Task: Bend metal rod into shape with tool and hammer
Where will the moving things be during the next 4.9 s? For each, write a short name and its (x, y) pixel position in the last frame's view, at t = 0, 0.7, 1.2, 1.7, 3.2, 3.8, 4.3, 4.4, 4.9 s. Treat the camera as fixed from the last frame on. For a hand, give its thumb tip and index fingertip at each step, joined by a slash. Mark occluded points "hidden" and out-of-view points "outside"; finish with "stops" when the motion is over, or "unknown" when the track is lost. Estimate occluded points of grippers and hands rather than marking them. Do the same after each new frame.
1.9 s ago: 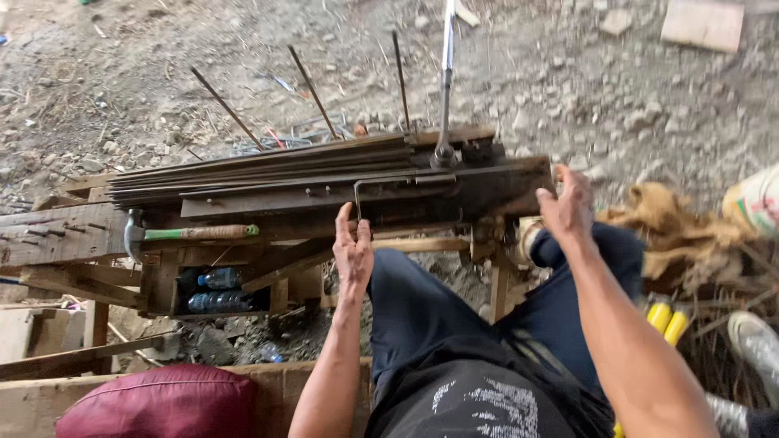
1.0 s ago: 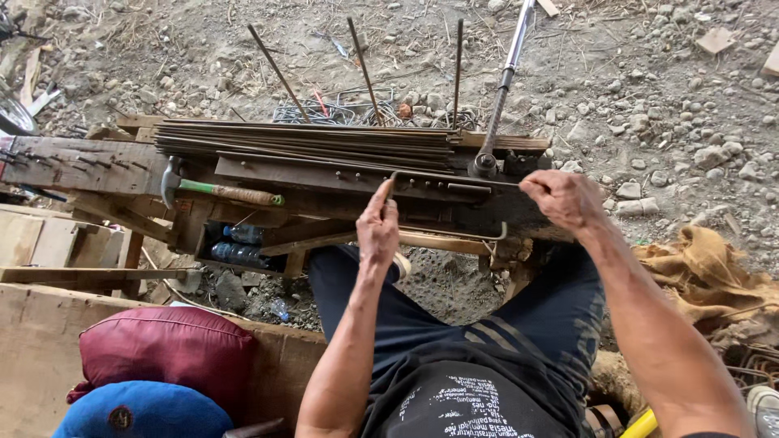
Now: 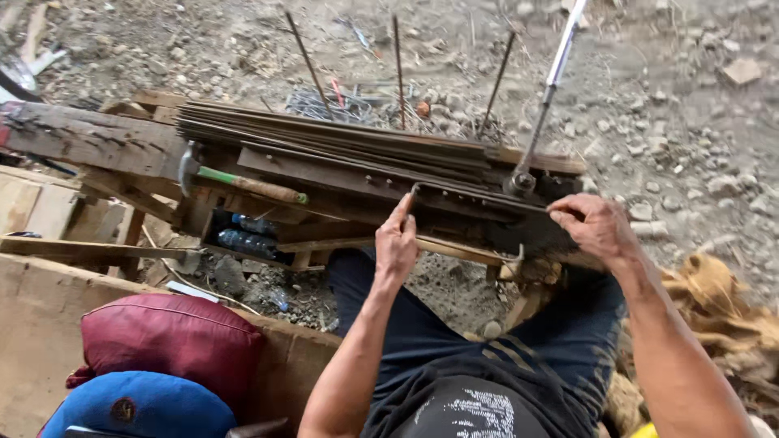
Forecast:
bent metal rod (rectangular stirrup): (450, 213) (459, 219) (458, 221) (460, 224) (469, 229) stops
bending lever with chrome handle: (551, 85) (551, 85) (560, 91) (666, 167) (692, 301) (678, 319) (668, 339) (670, 336) (679, 316)
left hand: (412, 221)/(414, 197) (416, 223)/(417, 195) (409, 227)/(413, 197) (409, 227)/(410, 197) (519, 270)/(513, 273) (515, 266)/(512, 273) (512, 264)/(509, 276) (513, 266)/(511, 278) (509, 272)/(506, 253)
right hand: (554, 214)/(551, 208) (559, 209)/(556, 204) (554, 125)/(540, 107) (668, 172)/(680, 176) (679, 311)/(701, 335) (655, 325)/(691, 346) (650, 347)/(679, 368) (653, 336)/(677, 355) (657, 318)/(682, 337)

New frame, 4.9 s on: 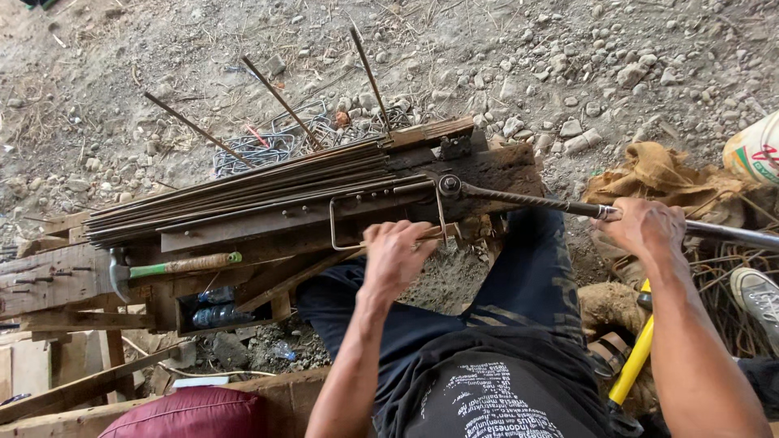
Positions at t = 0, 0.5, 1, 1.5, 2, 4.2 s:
bent metal rod (rectangular stirrup): (385, 215) (382, 213) (386, 217) (383, 213) (376, 186) (422, 232)
bending lever with chrome handle: (606, 213) (602, 230) (609, 211) (607, 197) (609, 199) (544, 87)
left hand: (437, 242)/(431, 226) (425, 237)/(436, 230) (410, 251)/(410, 234) (351, 233)/(347, 237) (405, 258)/(406, 222) (465, 276)/(442, 240)
right hand: (588, 223)/(615, 230) (590, 244)/(619, 254) (594, 221)/(616, 227) (600, 207)/(614, 205) (618, 214)/(625, 217) (572, 55)/(555, 64)

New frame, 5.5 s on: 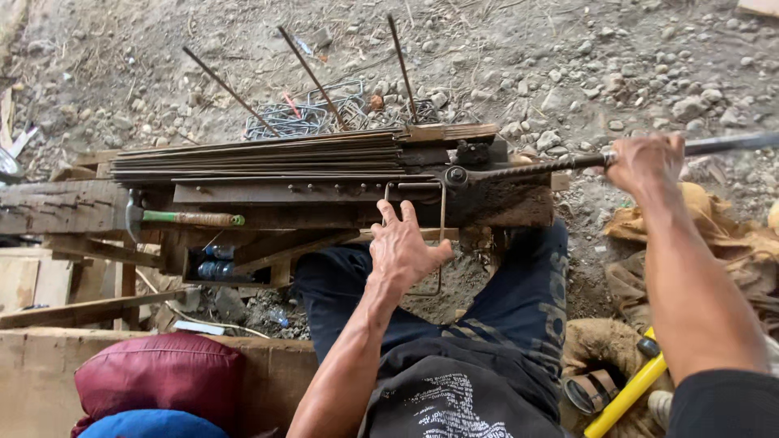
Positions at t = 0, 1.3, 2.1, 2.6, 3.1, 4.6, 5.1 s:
bent metal rod (rectangular stirrup): (420, 237) (421, 230) (420, 227) (417, 233) (406, 231) (267, 134) hidden
bending lever with chrome handle: (609, 159) (613, 251) (607, 267) (583, 307) (624, 248) hidden hidden
left hand: (448, 242)/(401, 202) (449, 234)/(403, 205) (454, 236)/(404, 213) (451, 237)/(403, 214) (381, 259)/(384, 260) (325, 282)/(328, 277) (313, 264)/(316, 256)
right hand: (615, 161)/(613, 145) (595, 259)/(622, 279) (590, 279)/(622, 298) (567, 314)/(594, 335) (607, 256)/(635, 262) (246, 114)/(241, 111) (301, 106)/(304, 104)

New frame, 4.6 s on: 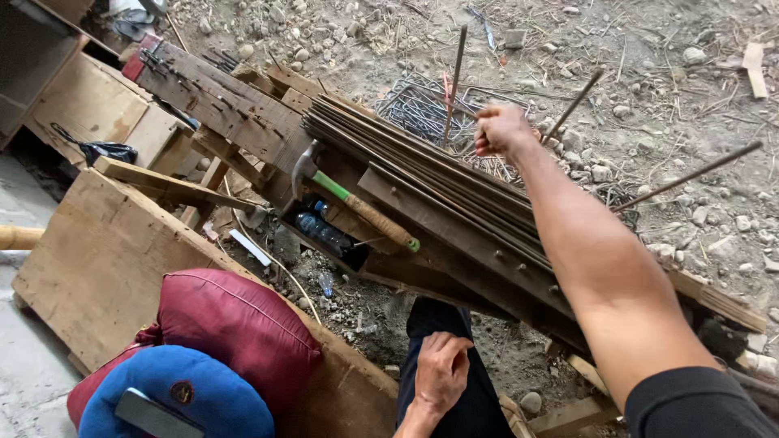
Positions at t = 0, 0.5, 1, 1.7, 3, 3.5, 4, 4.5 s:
left hand: (462, 349)/(470, 348) (467, 331)/(476, 325) (534, 190)/(534, 181) (521, 205)/(517, 202) (499, 204)/(500, 194) (499, 207)/(496, 181) (489, 196)/(467, 152) (466, 162)/(462, 153)
right hand: (481, 126)/(472, 116) (570, 169)/(564, 162) outside (723, 345)/(725, 325) (512, 171)/(513, 171) (537, 190)/(534, 195) (753, 288)/(733, 276) outside

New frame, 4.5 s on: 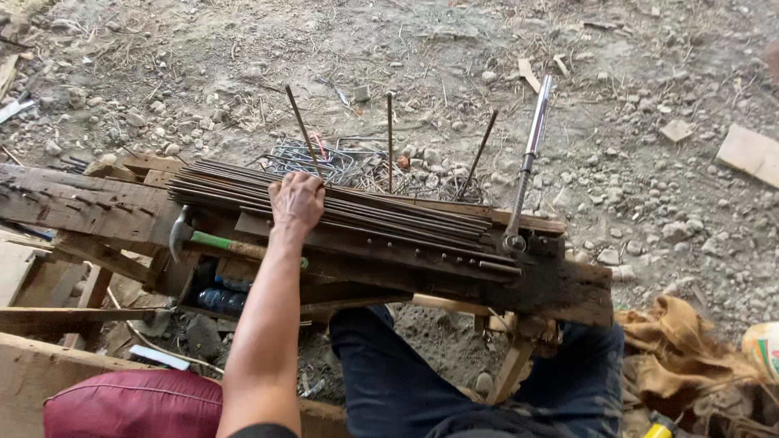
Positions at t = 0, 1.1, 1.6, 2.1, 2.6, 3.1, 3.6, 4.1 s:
straight metal rod: hidden (437, 254) (404, 265) (400, 282) (262, 269) (224, 322) (359, 300) (590, 288)
claw hammer with green handle: (229, 245) (229, 245) (229, 245) (229, 245) (229, 245) (229, 250) (403, 256) (721, 402)
left hand: (325, 188)/(320, 183) (374, 237)/(372, 235) (445, 323)/(445, 314) (426, 323)/(429, 317) (336, 340)/(336, 330) (283, 382)/(286, 373) (349, 389)/(361, 380) (514, 345)/(524, 349)
right hand: (709, 189)/(696, 176) (543, 288)/(534, 273) (477, 367)/(470, 372) (456, 383)/(451, 388) (358, 346)/(365, 351) (282, 270)/(275, 254) (431, 309)/(435, 300) (676, 417)/(664, 429)

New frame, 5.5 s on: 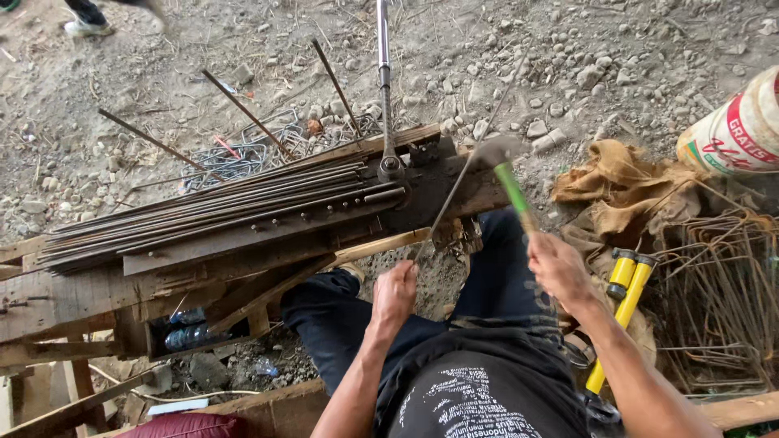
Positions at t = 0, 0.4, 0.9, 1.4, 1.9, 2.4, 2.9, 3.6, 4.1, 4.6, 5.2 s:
straight metal rod: (460, 183) (461, 178) (458, 175) (458, 183) (463, 164) (437, 212) (439, 206) (459, 183) (454, 192) (455, 189) (465, 168)
claw hammer with green handle: (520, 204) (515, 197) (523, 204) (514, 208) (516, 213) (511, 199) (521, 202) (615, 197) (588, 185) (506, 215) (533, 204)
left hand: (415, 267)/(417, 266) (404, 293)/(404, 305) (410, 279)/(406, 292) (431, 241)/(439, 250) (411, 265)/(415, 272) (386, 312)/(386, 322) (384, 316)/(382, 317) (419, 264)/(430, 274) (408, 289)/(416, 299) (418, 254)/(429, 265) (419, 261)/(427, 271)
right hand: (533, 238)/(529, 258) (527, 229)/(527, 246) (529, 253)/(534, 255) (525, 248)/(527, 262) (531, 242)/(531, 262) (528, 226)/(532, 248) (530, 233)/(527, 248) (594, 245)/(567, 258) (577, 233)/(563, 249) (520, 245)/(527, 255) (531, 240)/(524, 256)

